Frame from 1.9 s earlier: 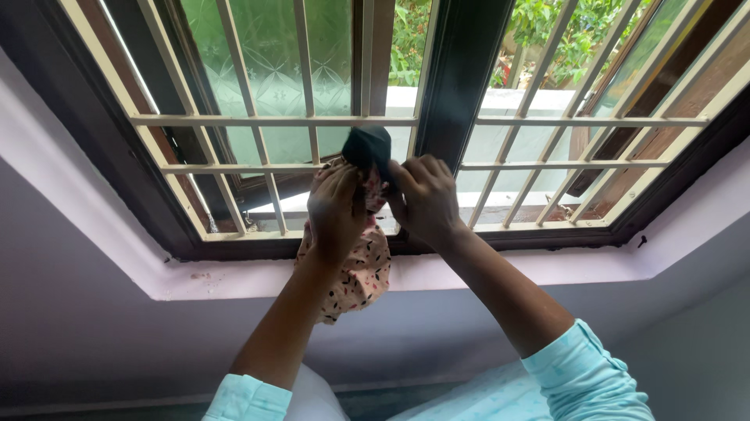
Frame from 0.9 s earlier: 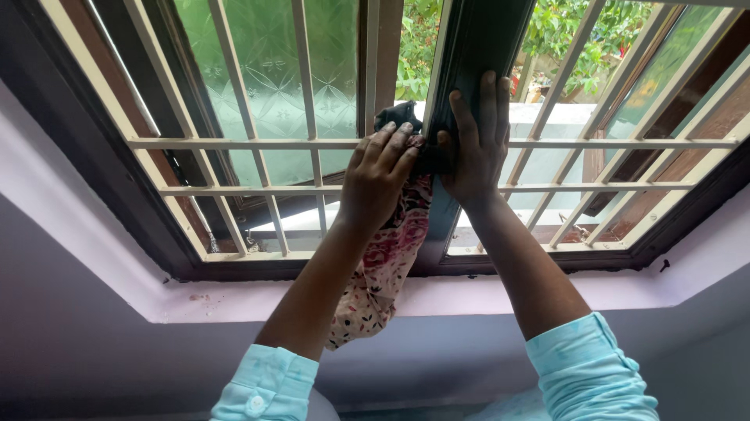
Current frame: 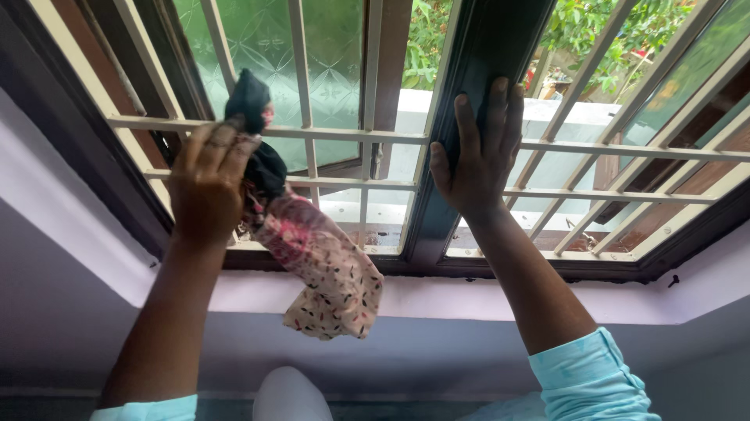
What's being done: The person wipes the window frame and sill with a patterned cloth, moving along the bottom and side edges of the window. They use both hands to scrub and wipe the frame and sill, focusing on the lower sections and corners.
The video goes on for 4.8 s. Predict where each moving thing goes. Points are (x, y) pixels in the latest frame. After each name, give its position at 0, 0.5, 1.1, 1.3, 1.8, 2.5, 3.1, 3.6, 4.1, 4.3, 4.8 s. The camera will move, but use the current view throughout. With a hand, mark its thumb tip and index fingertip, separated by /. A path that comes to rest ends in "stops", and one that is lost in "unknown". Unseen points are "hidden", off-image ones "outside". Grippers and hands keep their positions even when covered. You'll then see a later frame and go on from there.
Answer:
pink and black patterned cloth: (295, 229) (223, 227) (363, 238) (325, 232) (192, 240) (244, 229) (208, 252) (140, 191) (183, 219) (188, 221) (230, 228)
left hand: (248, 148)/(252, 139) (200, 149)/(203, 143) (386, 163)/(390, 152) (320, 156)/(321, 140) (151, 153)/(132, 145) (261, 163)/(239, 127) (180, 182)/(174, 154) (63, 19)/(60, 16) (137, 116)/(140, 112) (136, 155)/(151, 146) (310, 167)/(311, 166)
right hand: (437, 146)/(462, 100) (438, 145)/(464, 99) (438, 143)/(470, 100) (428, 138)/(449, 95) (325, 151)/(354, 137) (320, 157)/(312, 124) (316, 166)/(305, 131) (320, 169)/(306, 136) (323, 169)/(311, 134) stops

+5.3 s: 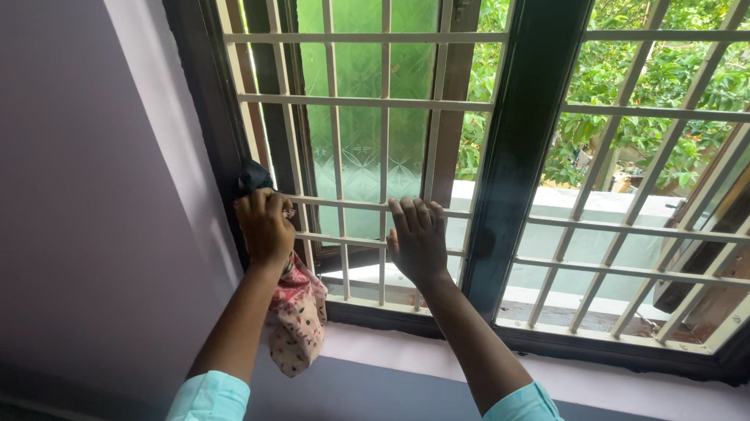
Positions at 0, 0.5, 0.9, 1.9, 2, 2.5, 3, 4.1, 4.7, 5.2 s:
pink and black patterned cloth: (291, 281) (306, 281) (352, 293) (315, 285) (320, 287) (328, 289) (302, 292) (380, 314) (389, 316) (417, 307)
left hand: (277, 207)/(281, 202) (314, 207)/(317, 188) (373, 241)/(383, 224) (339, 253)/(330, 231) (358, 256)/(358, 232) (363, 262)/(369, 237) (273, 254)/(282, 229) (399, 263)/(406, 239) (381, 251)/(367, 225) (371, 248)/(363, 228)
right hand: (394, 232)/(396, 199) (395, 229)/(396, 197) (395, 228)/(402, 199) (401, 227)/(405, 199) (402, 226)/(406, 197) (400, 230)/(404, 199) (399, 230)/(402, 198) (409, 262)/(392, 235) (461, 270)/(458, 243) (459, 250)/(461, 226)

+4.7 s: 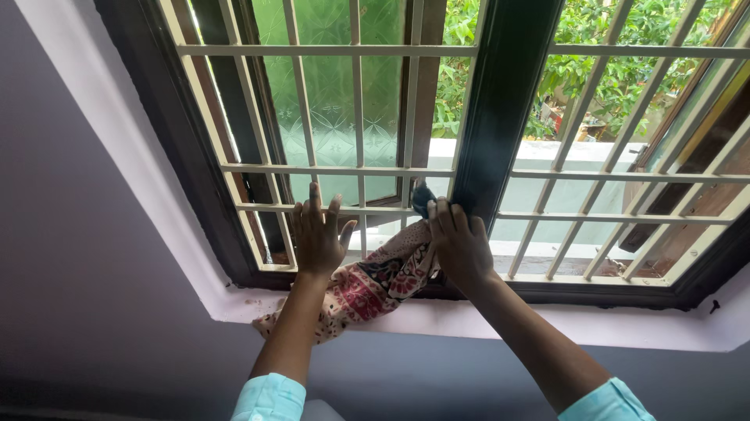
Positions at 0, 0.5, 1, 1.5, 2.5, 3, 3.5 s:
pink and black patterned cloth: (369, 284) (396, 273) (379, 299) (375, 272) (367, 292) (398, 322) (461, 326)
left hand: (355, 221)/(337, 196) (345, 218)/(334, 199) (338, 219)/(332, 202) (344, 220)/(334, 202) (344, 218)/(333, 205) (335, 220)/(333, 204) (442, 320)/(411, 275)
right hand: (437, 231)/(432, 204) (433, 211)/(434, 187) (420, 270)/(412, 259) (395, 231)/(390, 219) (361, 264)/(349, 238) (410, 308)/(406, 299) (461, 288)/(462, 273)

